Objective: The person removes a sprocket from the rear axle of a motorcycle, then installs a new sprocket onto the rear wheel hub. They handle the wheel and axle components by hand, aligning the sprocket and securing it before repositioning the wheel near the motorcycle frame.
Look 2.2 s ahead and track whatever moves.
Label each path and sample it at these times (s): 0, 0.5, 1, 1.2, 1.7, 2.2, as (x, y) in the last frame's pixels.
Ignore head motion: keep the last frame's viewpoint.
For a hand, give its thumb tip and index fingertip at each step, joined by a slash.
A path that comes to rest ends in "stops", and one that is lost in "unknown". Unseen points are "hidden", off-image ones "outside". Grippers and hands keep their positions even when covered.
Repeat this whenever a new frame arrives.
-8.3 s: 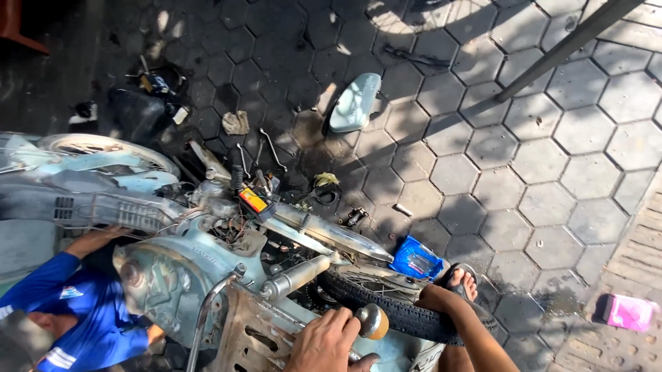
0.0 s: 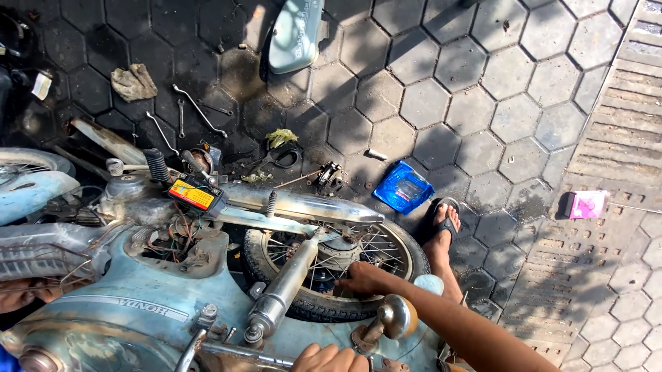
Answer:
light blue Honda motorcycle: (194, 298) (204, 288) (198, 295) (180, 301) (55, 369) outside
spoked rear wheel with black tire: (336, 263) (347, 263) (348, 270) (339, 272) (266, 325) outside
left hand: outside (358, 361)/(341, 369) (349, 366)/outside outside outside outside
right hand: (336, 282)/(358, 283) (342, 290)/(362, 286) (348, 287)/(368, 282) (348, 290)/(356, 285) (372, 281)/(375, 277) (390, 313)/(389, 305)

